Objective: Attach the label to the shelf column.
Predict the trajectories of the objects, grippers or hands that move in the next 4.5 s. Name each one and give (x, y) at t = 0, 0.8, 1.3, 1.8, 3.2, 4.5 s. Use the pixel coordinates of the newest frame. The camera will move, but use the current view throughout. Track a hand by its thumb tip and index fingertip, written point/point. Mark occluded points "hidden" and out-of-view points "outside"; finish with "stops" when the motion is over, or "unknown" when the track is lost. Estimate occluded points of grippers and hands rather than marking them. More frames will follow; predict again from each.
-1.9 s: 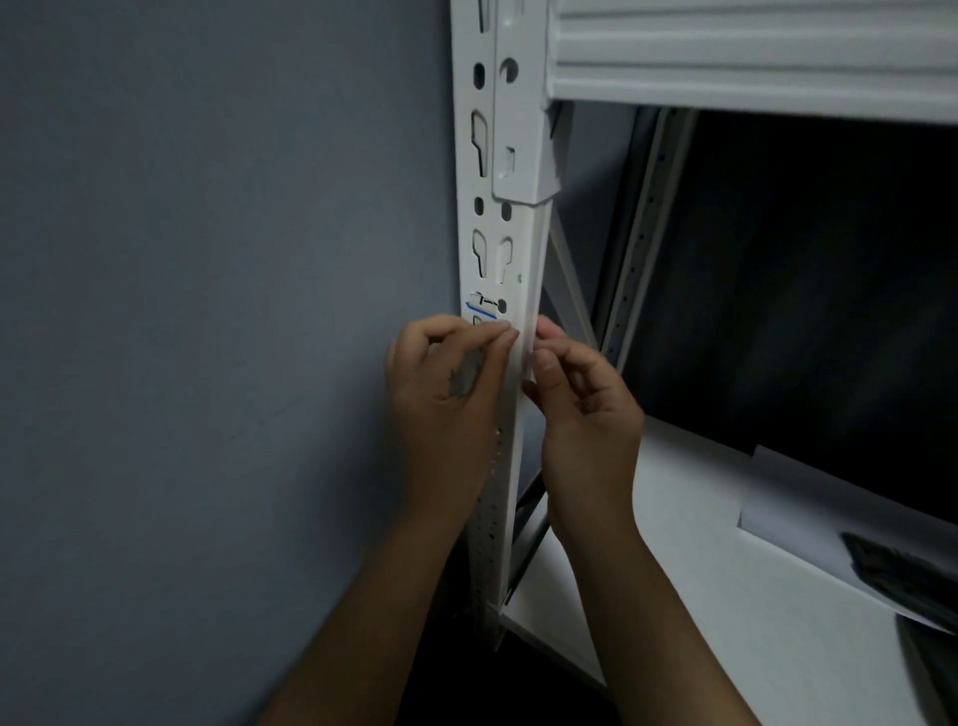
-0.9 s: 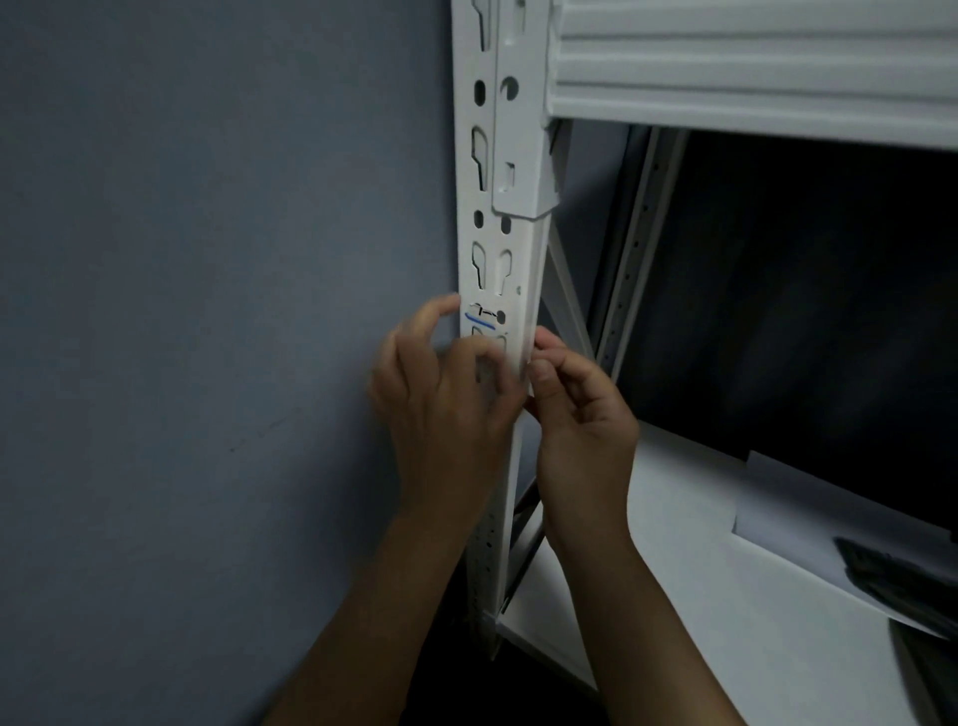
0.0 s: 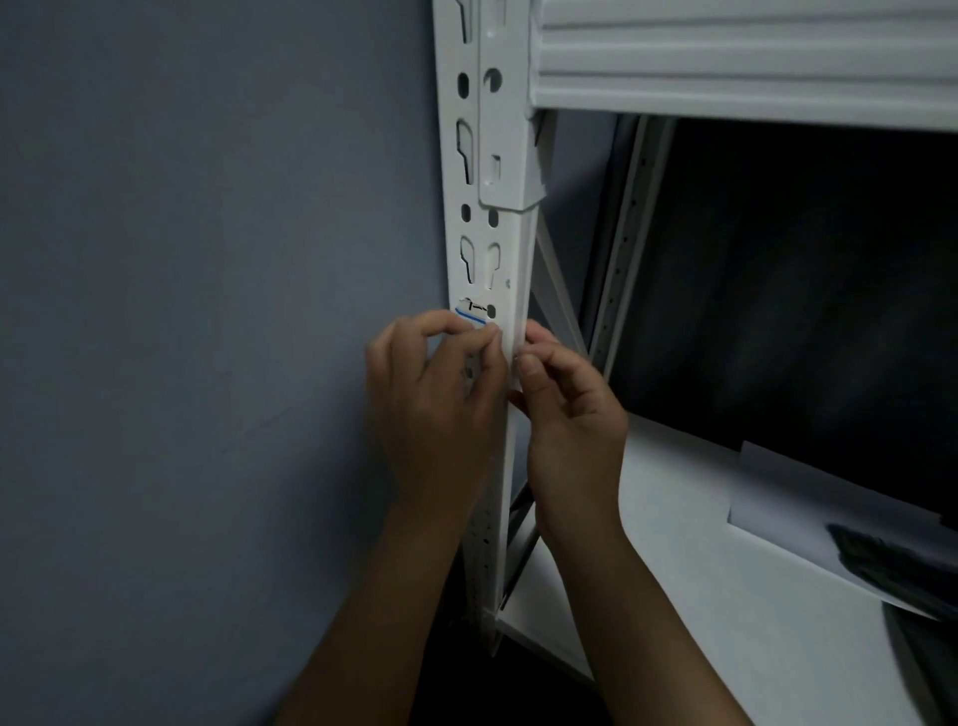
left hand: (484, 330)/(480, 335) (486, 329)/(477, 339) (484, 333)/(484, 335) (480, 333)/(475, 317) (476, 333)/(471, 332) (407, 252)/(467, 244)
right hand: (519, 366)/(516, 348) (526, 351)/(524, 333) (534, 358)/(527, 336) (524, 362)/(519, 344) (522, 361)/(519, 343) (487, 245)/(462, 228)

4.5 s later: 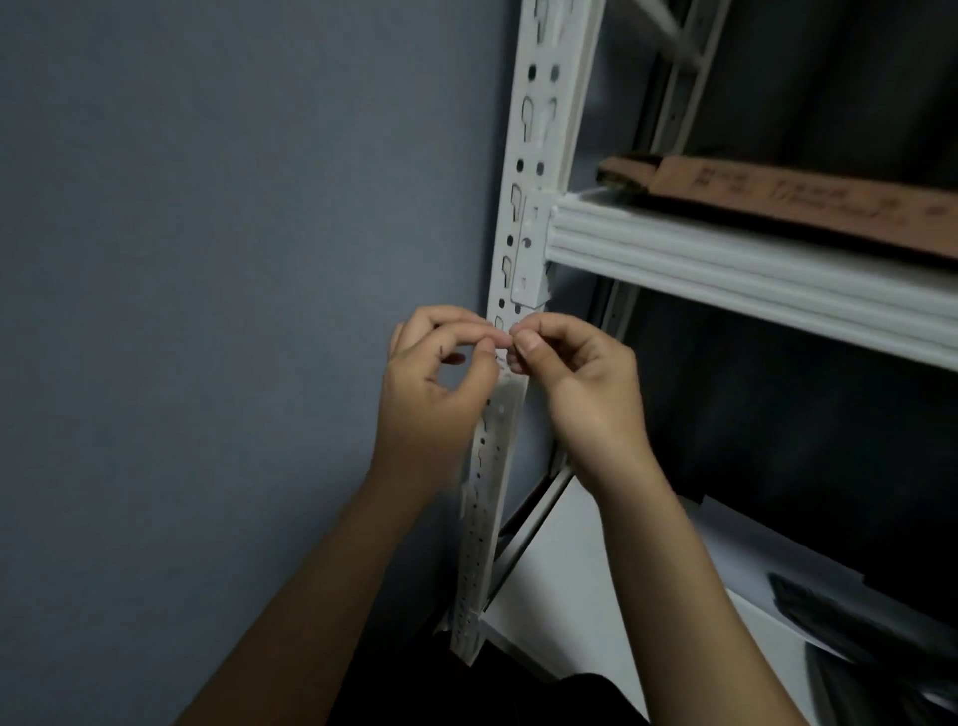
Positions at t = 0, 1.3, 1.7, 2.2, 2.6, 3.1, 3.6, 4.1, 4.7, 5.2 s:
small white label scrap: (506, 344) outside outside outside (744, 97) hidden hidden hidden hidden hidden
left hand: (488, 337)/(512, 337) outside outside outside (657, 42)/(702, 28) (447, 342)/(452, 324) (479, 357)/(484, 348) (481, 364)/(483, 361) (477, 350)/(484, 332) (490, 360)/(519, 339)
right hand: (518, 333)/(510, 329) outside outside outside (779, 121)/(763, 67) (513, 357)/(539, 337) (513, 368)/(524, 338) stops

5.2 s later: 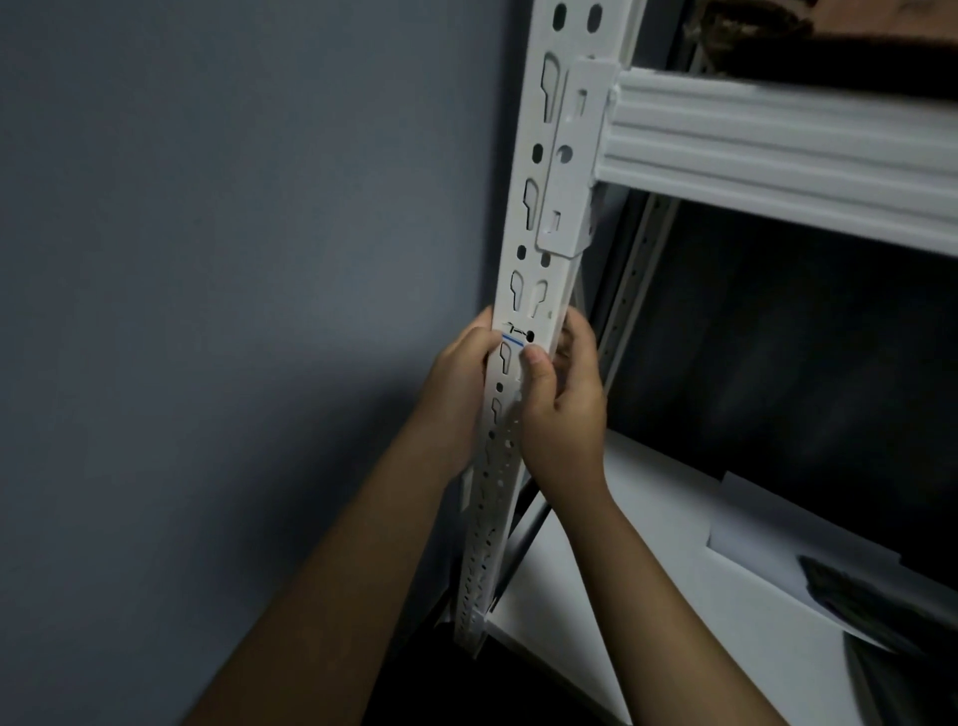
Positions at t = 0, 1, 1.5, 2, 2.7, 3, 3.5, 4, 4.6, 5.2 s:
left hand: (503, 332)/(541, 304) (502, 330)/(540, 297) (508, 338)/(546, 303) (498, 347)/(529, 300) (492, 358)/(488, 345) (499, 356)/(492, 334) (502, 351)/(499, 341) (494, 351)/(503, 358) (510, 377)/(523, 367) (498, 335)/(498, 325)
right hand: (536, 343)/(555, 301) (532, 344)/(551, 302) (535, 345)/(552, 301) (532, 347)/(549, 300) (532, 346)/(553, 304) (531, 347)/(551, 302) (532, 348)/(550, 304) (540, 357)/(558, 302) (531, 375)/(521, 367) (554, 348)/(551, 348)

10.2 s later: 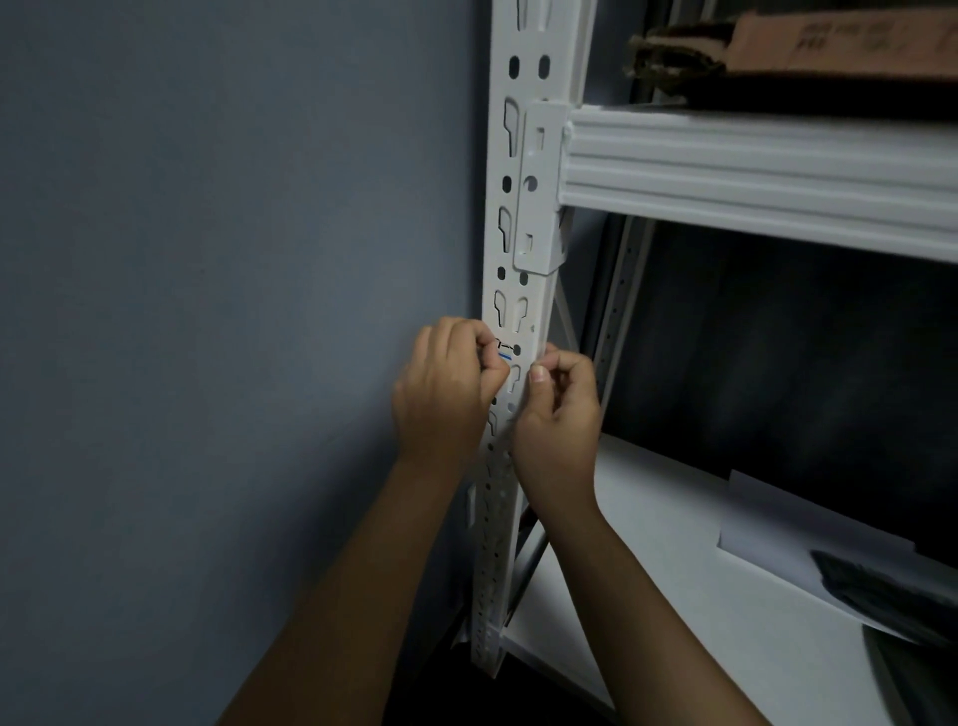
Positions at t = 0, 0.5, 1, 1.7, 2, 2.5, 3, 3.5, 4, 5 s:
left hand: (483, 349)/(480, 352) (478, 357)/(477, 359) (482, 348)/(483, 348) (506, 356)/(498, 338) (505, 353)/(494, 352) (505, 353)/(497, 359) (501, 359)/(501, 362) (491, 353)/(490, 344) (487, 351)/(490, 347) (500, 364)/(493, 361)

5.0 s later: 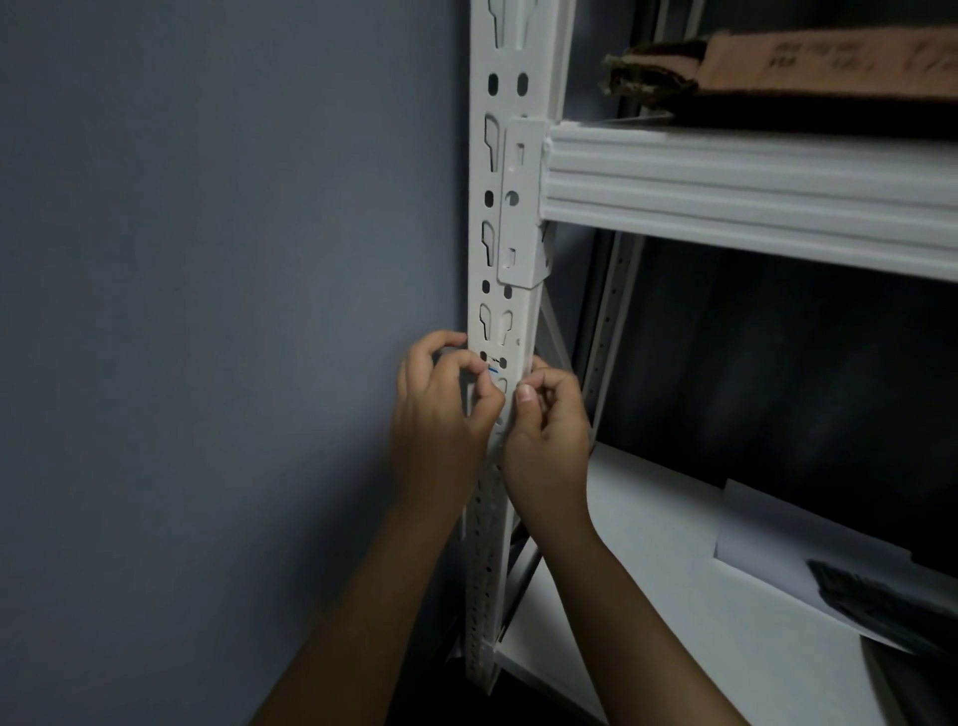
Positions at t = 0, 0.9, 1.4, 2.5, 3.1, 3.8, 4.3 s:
left hand: (486, 377)/(480, 374) (484, 401)/(486, 404) (485, 428)/(496, 430) (458, 362)/(457, 358) (467, 359)/(474, 351) (468, 362)/(484, 370) (474, 360)/(452, 354)
right hand: (521, 385)/(514, 386) (511, 402)/(505, 388) (505, 433)/(495, 430) (507, 379)/(514, 366) (529, 369)/(528, 355) (521, 381)/(515, 368) (522, 380)/(522, 366)

